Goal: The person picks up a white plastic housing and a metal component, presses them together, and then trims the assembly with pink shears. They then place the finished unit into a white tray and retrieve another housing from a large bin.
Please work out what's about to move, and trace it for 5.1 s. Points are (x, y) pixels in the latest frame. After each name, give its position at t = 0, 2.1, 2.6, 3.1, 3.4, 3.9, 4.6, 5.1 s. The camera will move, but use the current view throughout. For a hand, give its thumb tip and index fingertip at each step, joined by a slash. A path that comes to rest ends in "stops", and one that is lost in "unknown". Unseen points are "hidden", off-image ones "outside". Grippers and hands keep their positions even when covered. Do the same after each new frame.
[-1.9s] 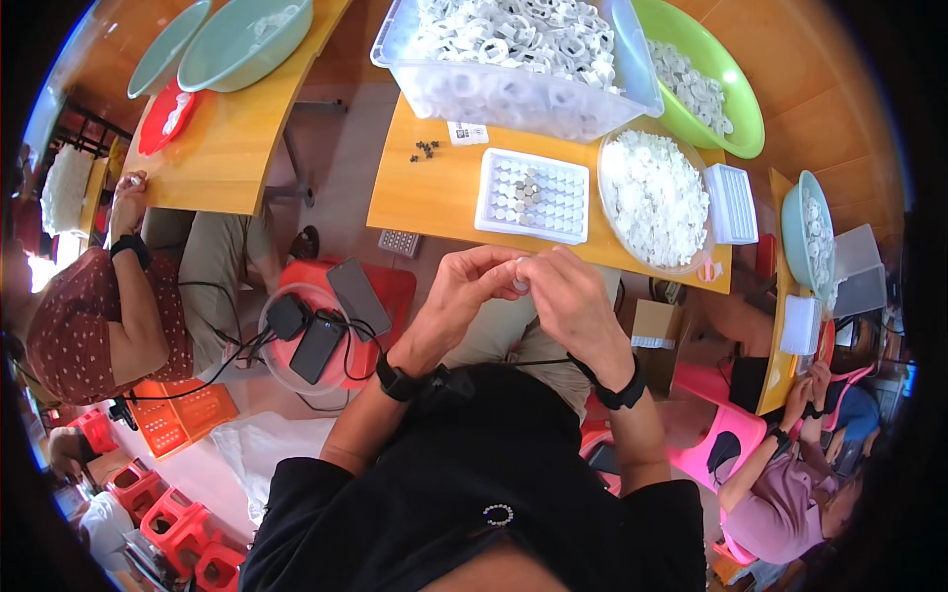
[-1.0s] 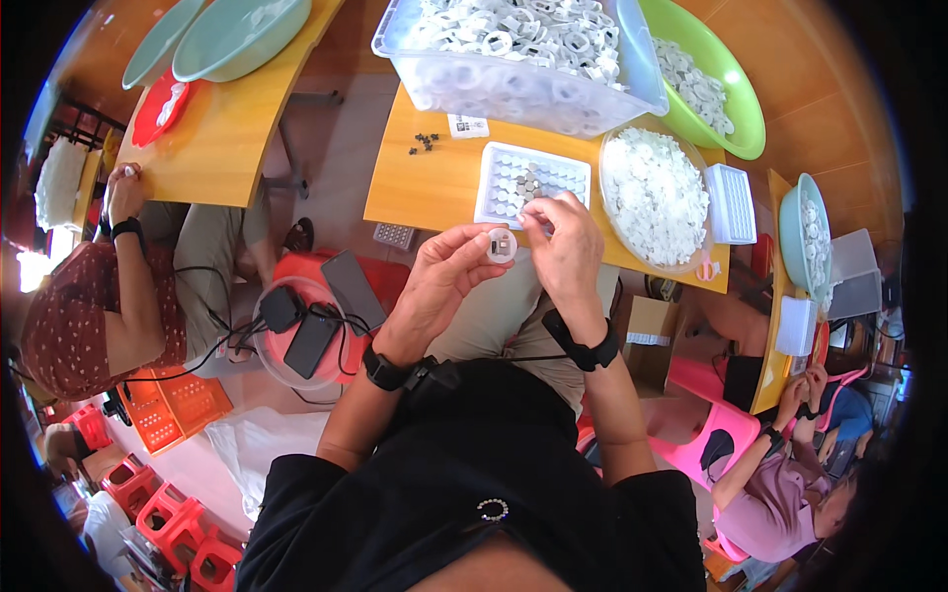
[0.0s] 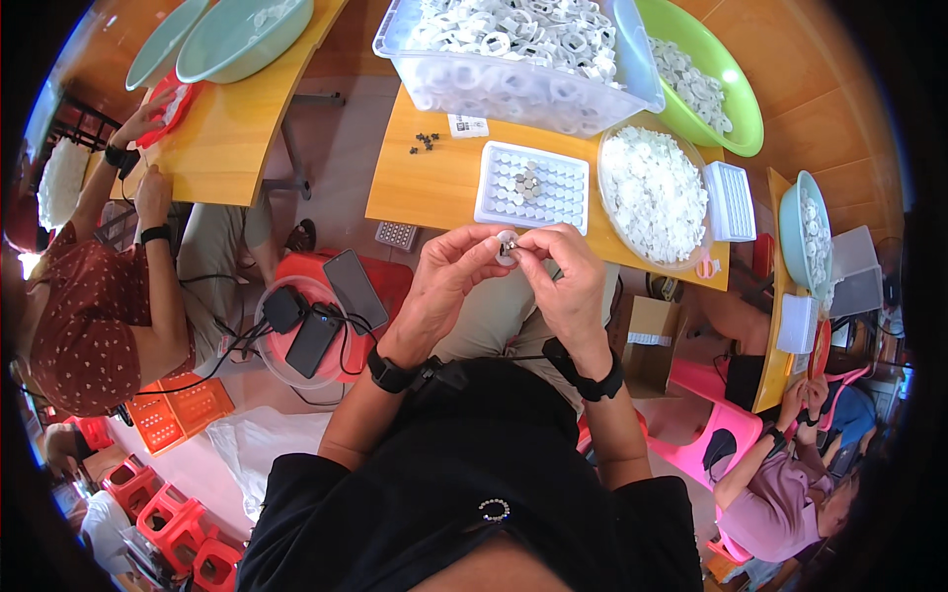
white round plastic housing: (507, 249) (521, 260) (538, 263) (540, 260) (536, 251) (532, 258) (534, 266) (540, 266)
small white plastic cover: hidden hidden hidden hidden hidden hidden (636, 220) (551, 262)
left hand: (488, 240)/(505, 230) (518, 254)/(531, 247) (533, 258)/(547, 253) (532, 254)/(546, 249) (521, 241)/(536, 233) (517, 247)/(533, 241) (519, 253)/(536, 248) (526, 253)/(543, 248)
right hand: (520, 253)/(525, 242) (531, 263)/(533, 256) (544, 258)/(556, 254) (549, 254)/(558, 244) (646, 227)/(648, 220) (620, 228)/(624, 210) (631, 222)/(638, 215) (553, 272)/(555, 260)

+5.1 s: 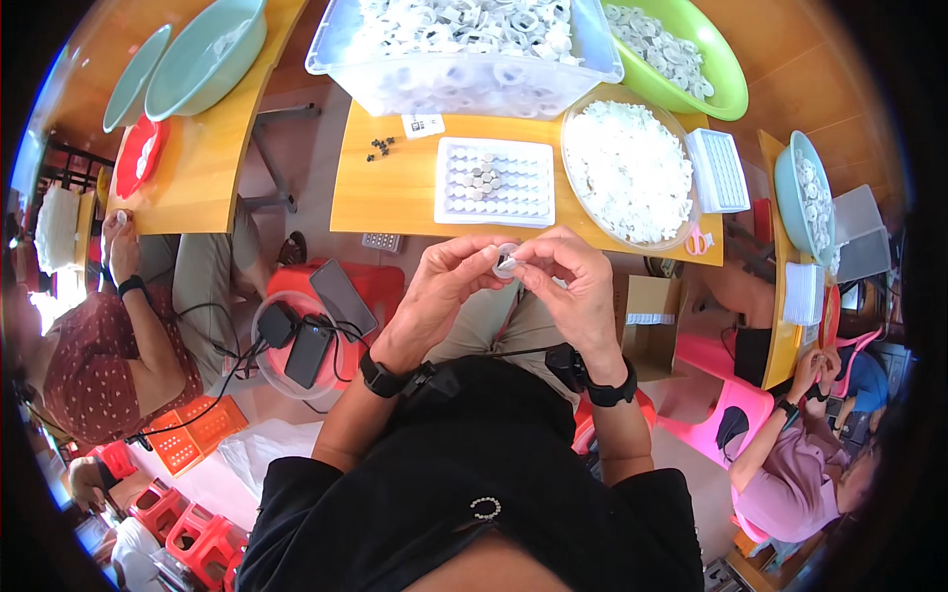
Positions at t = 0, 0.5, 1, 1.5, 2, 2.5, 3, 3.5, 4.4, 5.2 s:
white round plastic housing: (505, 262) (506, 265) (512, 272) (514, 271) (519, 260) (518, 260) (516, 250) (515, 260) (494, 249) (526, 237)
left hand: (489, 251)/(508, 243) (491, 256)/(510, 246) (502, 260)/(520, 253) (508, 264)/(522, 255) (512, 256)/(524, 246) (511, 260)/(517, 249) (514, 267)/(518, 233) (497, 274)/(516, 242) (491, 257)/(493, 243) (489, 257)/(492, 232)
right hand: (519, 268)/(519, 255) (520, 272)/(519, 255) (524, 278)/(532, 270) (523, 272)/(530, 267) (530, 259)/(531, 253) (520, 259)/(526, 261) (527, 255)/(532, 234) (516, 264)/(524, 238) (498, 261)/(505, 247) (543, 239)/(545, 230)

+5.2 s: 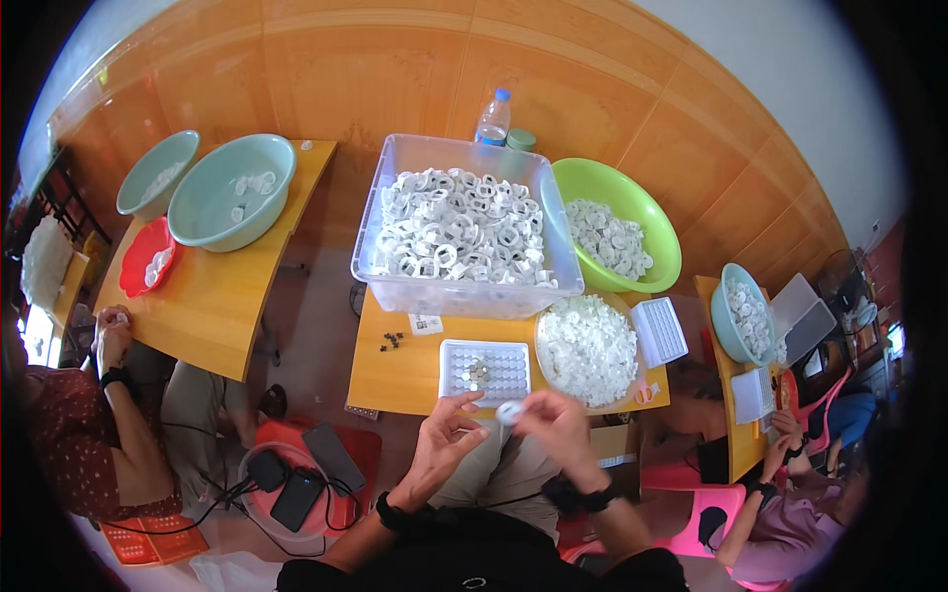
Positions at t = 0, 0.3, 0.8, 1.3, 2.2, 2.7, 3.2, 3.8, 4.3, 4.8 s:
white round plastic housing: (510, 413) (642, 219) hidden hidden hidden hidden hidden hidden hidden hidden
white round plastic housing: hidden hidden hidden (519, 269) (432, 406) (436, 406) (448, 408) (461, 419) stops
small silver button cell: hidden hidden hidden hidden hidden (487, 363) (474, 401) (466, 418) hidden hidden
left hand: (480, 430)/(483, 411) (454, 422)/(459, 407) (446, 425)/(452, 413) (438, 416)/(447, 401) (414, 402)/(432, 385) (417, 400)/(437, 386) (429, 406)/(445, 392) (451, 424)/(459, 404) stops
right hand: (522, 413)/(524, 406) (644, 256)/(645, 239) (540, 252)/(530, 251) (534, 286)/(522, 245) (508, 382)/(507, 372) (494, 368)/(493, 359) (482, 402)/(484, 397) (474, 421)/(473, 414) (475, 421)/(475, 414) (482, 422)/(480, 414)

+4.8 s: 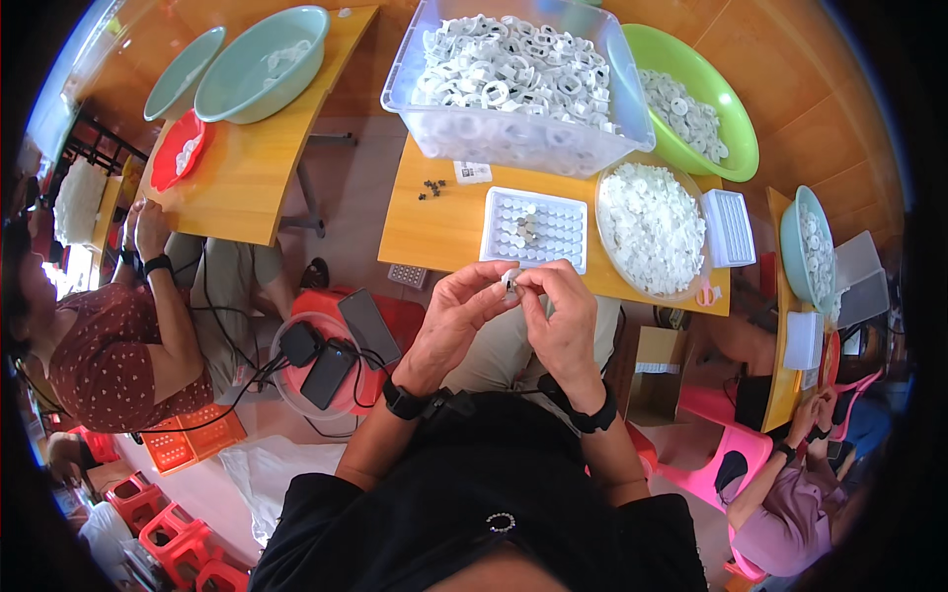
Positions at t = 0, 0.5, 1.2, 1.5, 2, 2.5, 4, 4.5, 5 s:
small silver button cell: hidden hidden hidden hidden hidden (551, 243) (507, 276) hidden hidden
left hand: (498, 285)/(509, 265) (503, 287)/(515, 265) (500, 290)/(513, 267) (502, 294)/(512, 272) (509, 304)/(523, 283) (481, 281)/(495, 261) (483, 282)/(495, 259) (489, 288)/(500, 266) (494, 289)/(508, 269)
right hand: (526, 290)/(525, 278) (530, 291)/(528, 281) (531, 290)/(534, 284) (529, 294)/(529, 287) (523, 296)/(533, 290) (552, 245)/(554, 239) (517, 282)/(519, 274) (522, 289)/(522, 280) (524, 294)/(525, 285)

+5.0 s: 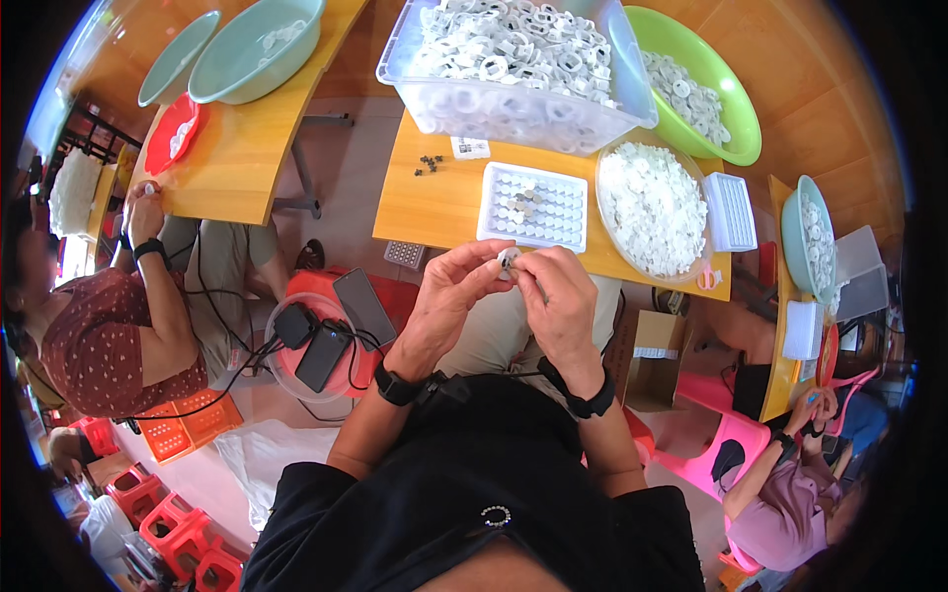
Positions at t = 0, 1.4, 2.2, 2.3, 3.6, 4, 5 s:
white round plastic housing: (508, 262) (550, 275) hidden hidden (539, 275) (538, 275) (546, 278)
small white plastic cover: hidden hidden (654, 231) (656, 229) (596, 266) (548, 276) hidden
left hand: (493, 264)/(506, 244) (532, 272)/(549, 261) unknown
right hand: (523, 270)/(525, 260) (636, 247)/(636, 241) (660, 230)/(657, 223) (662, 230)/(658, 222) (601, 271)/(595, 254) (563, 281)/(562, 272) (557, 285)/(563, 274)

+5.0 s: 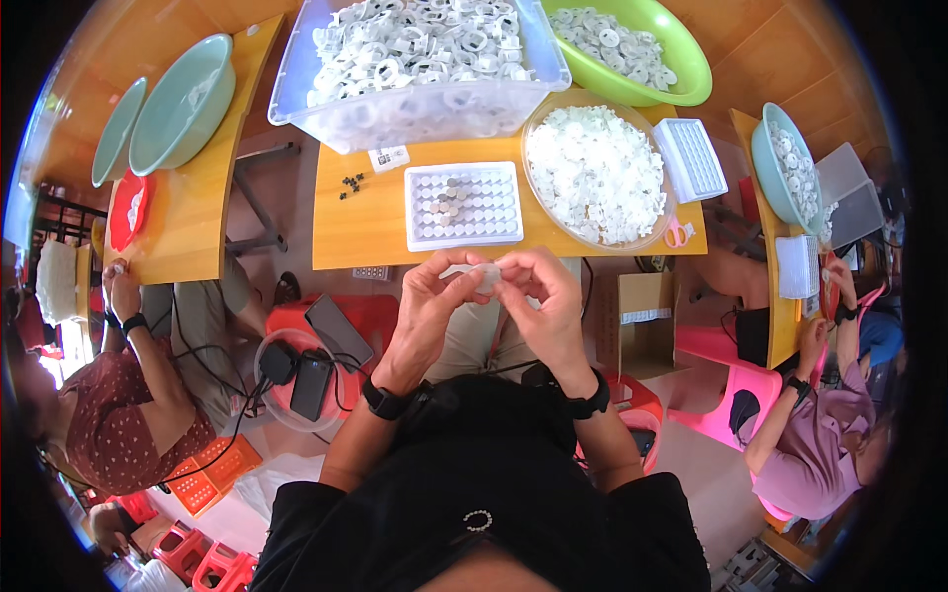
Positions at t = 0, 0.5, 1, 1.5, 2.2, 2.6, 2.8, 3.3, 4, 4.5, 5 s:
left hand: (478, 277)/(484, 265) (484, 279)/(484, 273) (485, 292)/(482, 269) (480, 292)/(485, 264) (471, 298)/(487, 268) (472, 286)/(476, 263) (467, 285)/(467, 271) (469, 283)/(464, 251) outside outside outside
right hand: (498, 282)/(501, 270) (493, 282)/(496, 276) (498, 280)/(499, 273) (489, 284)/(492, 259) (490, 285)/(496, 268) (487, 284)/(491, 265) (479, 286)/(482, 270) (503, 266)/(504, 254) (605, 189)/(604, 175) (578, 233)/(575, 220) (565, 245)/(562, 232)

